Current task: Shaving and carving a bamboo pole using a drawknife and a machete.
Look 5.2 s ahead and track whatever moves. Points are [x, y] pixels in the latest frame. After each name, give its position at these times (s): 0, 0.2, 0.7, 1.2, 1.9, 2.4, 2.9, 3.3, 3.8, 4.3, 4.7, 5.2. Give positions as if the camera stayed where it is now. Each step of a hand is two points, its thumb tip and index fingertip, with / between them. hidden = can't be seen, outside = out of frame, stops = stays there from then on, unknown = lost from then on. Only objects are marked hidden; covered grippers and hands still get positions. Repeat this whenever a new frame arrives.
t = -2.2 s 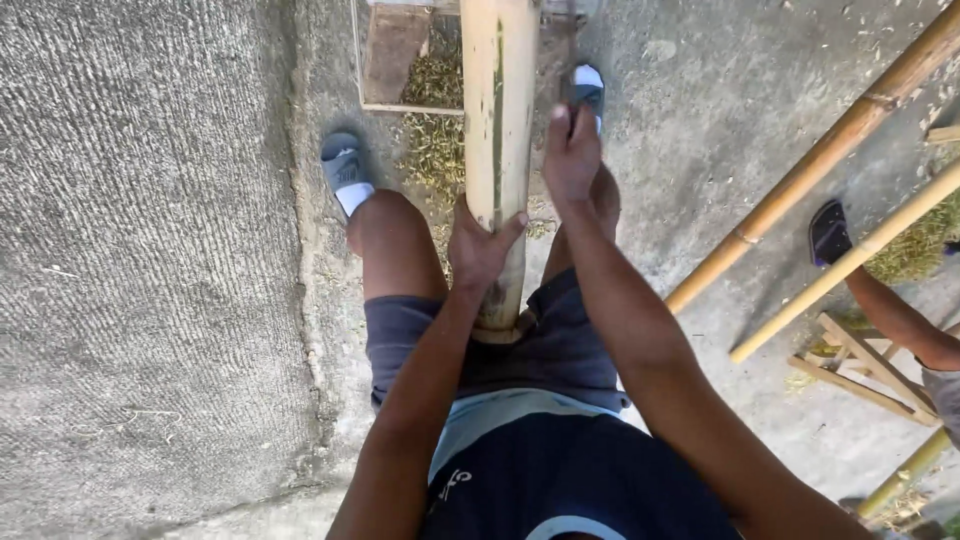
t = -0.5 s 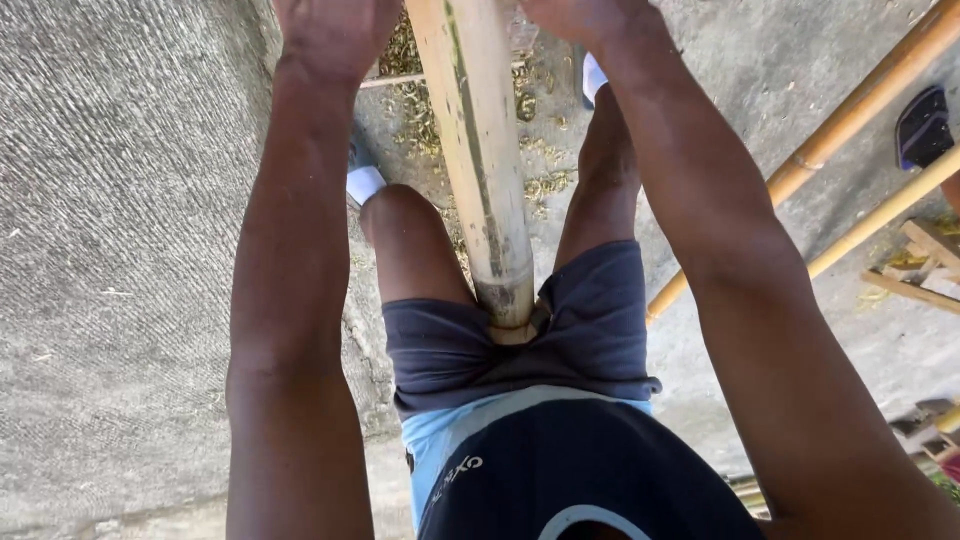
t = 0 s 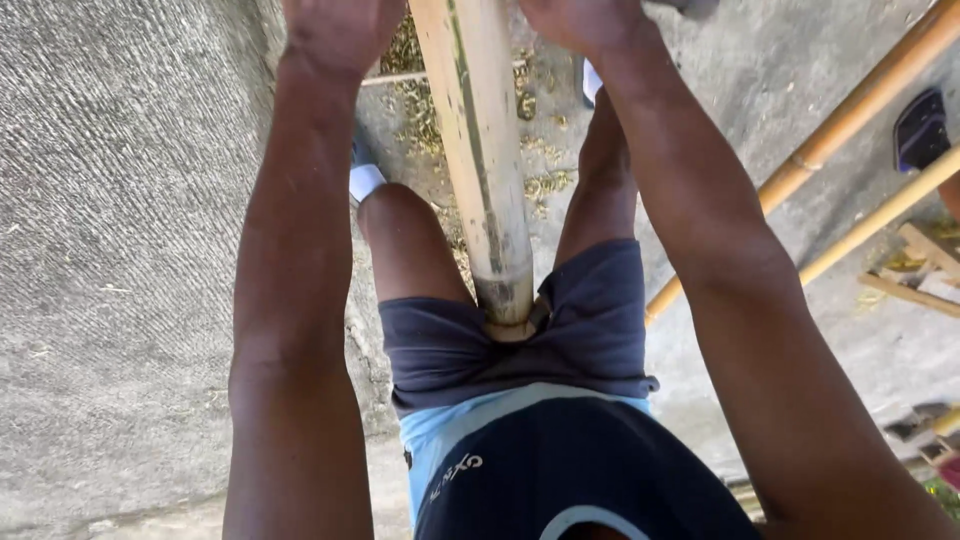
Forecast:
thick pale shaved bamboo pole: [471, 90] [471, 90] [471, 90] [471, 90] [455, 76] [464, 73] [475, 65] [477, 60] [474, 26] [457, 36] [463, 39] [464, 42]
black-handled machete: hidden [517, 11] [507, 111] [635, 78] outside [526, 26] [531, 31] [543, 26] outside [563, 16] [541, 18] [522, 31]
beige and dark cloth pad: [513, 330] [513, 330] [513, 330] [513, 330] [513, 330] [513, 330] [513, 330] [513, 330] [513, 330] [513, 330] [513, 330] [545, 292]

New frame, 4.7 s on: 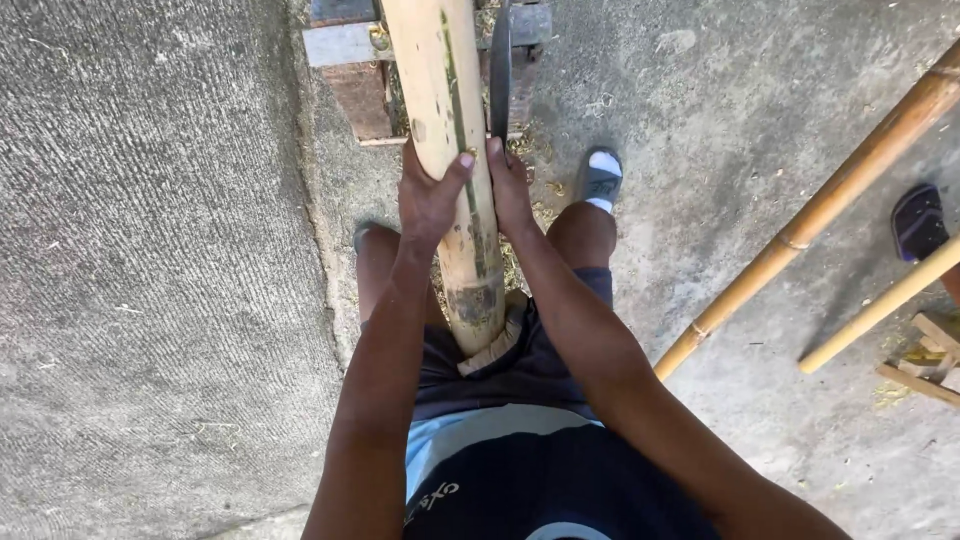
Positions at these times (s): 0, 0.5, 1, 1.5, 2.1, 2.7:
black-handled machete: [499, 108] [484, 117] [494, 128] [490, 134] [498, 129] [522, 70]
beige and dark cloth pad: [498, 347] [500, 329] [510, 369] [484, 378] [473, 354] hidden
left hand: [467, 157]/[430, 131] [500, 355]/[461, 325] [472, 397]/[479, 387] [456, 347]/[464, 349] [483, 286]/[450, 247] [495, 237]/[423, 206]
right hand: [496, 144]/[471, 158] [455, 177]/[460, 159] [453, 172]/[487, 160] [448, 172]/[479, 161] [448, 155]/[480, 150] [518, 95]/[522, 100]

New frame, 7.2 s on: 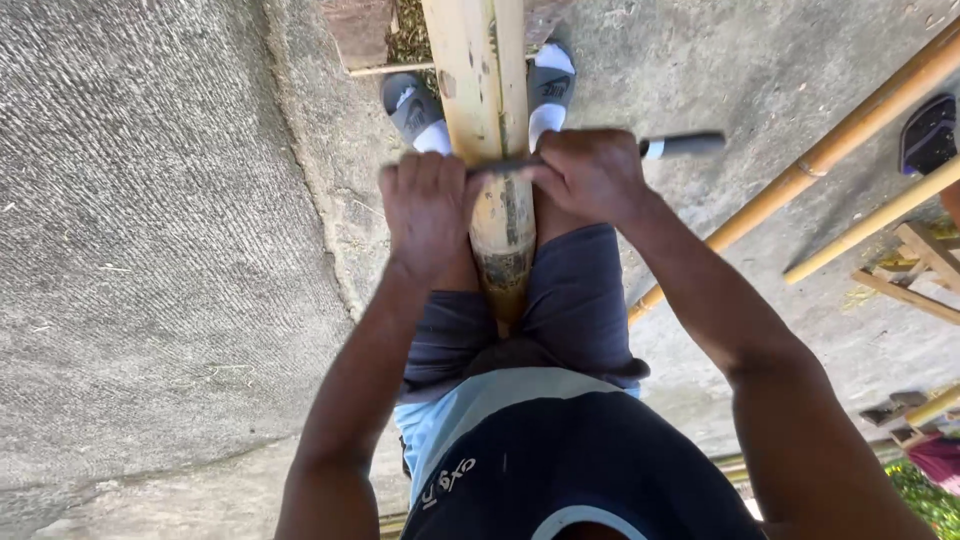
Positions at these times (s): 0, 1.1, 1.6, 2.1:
black-handled machete: [525, 162] [527, 19] [529, 123] [518, 21]
left hand: [491, 172]/[454, 177] [472, 17]/[444, 6] [493, 129]/[456, 127] unknown
right hand: [518, 171]/[564, 171] [522, 29]/[555, 38] [528, 126]/[572, 130] [540, 35]/[555, 33]

